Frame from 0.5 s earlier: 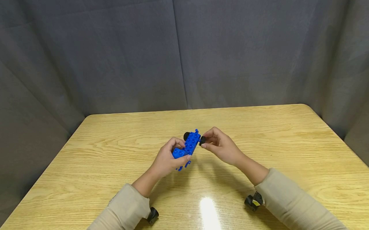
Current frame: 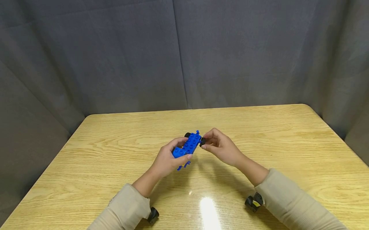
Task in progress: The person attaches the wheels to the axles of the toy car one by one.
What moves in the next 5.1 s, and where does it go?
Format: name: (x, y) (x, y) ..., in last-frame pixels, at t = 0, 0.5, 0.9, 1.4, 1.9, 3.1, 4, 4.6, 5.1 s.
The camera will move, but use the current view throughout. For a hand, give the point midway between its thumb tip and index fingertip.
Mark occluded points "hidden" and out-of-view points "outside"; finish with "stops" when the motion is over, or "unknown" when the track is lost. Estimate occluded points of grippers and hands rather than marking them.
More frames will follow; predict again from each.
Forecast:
blue toy brick car: (188, 148) (191, 149) (192, 149) (192, 149) (193, 148) (194, 150) (196, 151) stops
black toy wheel: (202, 142) (204, 141) (205, 140) (206, 139) (206, 139) (207, 140) (208, 141) (210, 137) (206, 136)
left hand: (190, 144) (191, 148) (192, 149) (190, 147) (191, 148) (193, 149) (196, 149) (196, 145) (193, 143)

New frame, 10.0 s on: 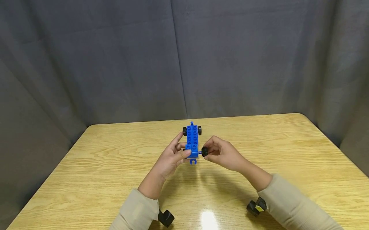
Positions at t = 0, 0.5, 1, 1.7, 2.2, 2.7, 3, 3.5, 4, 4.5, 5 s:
blue toy brick car: (193, 142) (192, 143) (194, 144) (196, 145) (197, 145) (199, 145) (199, 144) (201, 147) (200, 153) (199, 159) (202, 165)
black toy wheel: (200, 130) (199, 131) (200, 131) (203, 133) (205, 134) (207, 133) (209, 133) (212, 137) (212, 143) (212, 150) (216, 159)
black toy wheel: (205, 151) (203, 153) (205, 154) (206, 156) (207, 156) (207, 156) (207, 155) (207, 160) (204, 167) (202, 173) (201, 180)
left hand: (187, 138) (187, 140) (188, 141) (190, 143) (192, 142) (193, 142) (194, 140) (196, 143) (194, 147) (193, 152) (196, 156)
right hand: (204, 150) (202, 152) (203, 152) (205, 154) (205, 155) (205, 155) (205, 155) (207, 159) (210, 153) (215, 146) (212, 146)

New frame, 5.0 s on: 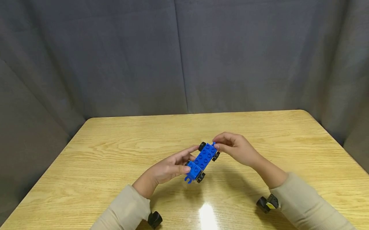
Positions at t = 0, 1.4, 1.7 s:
blue toy brick car: (202, 162) (201, 152) (199, 149)
black toy wheel: (201, 177) (192, 161) (189, 156)
left hand: (196, 153) (192, 149) (189, 143)

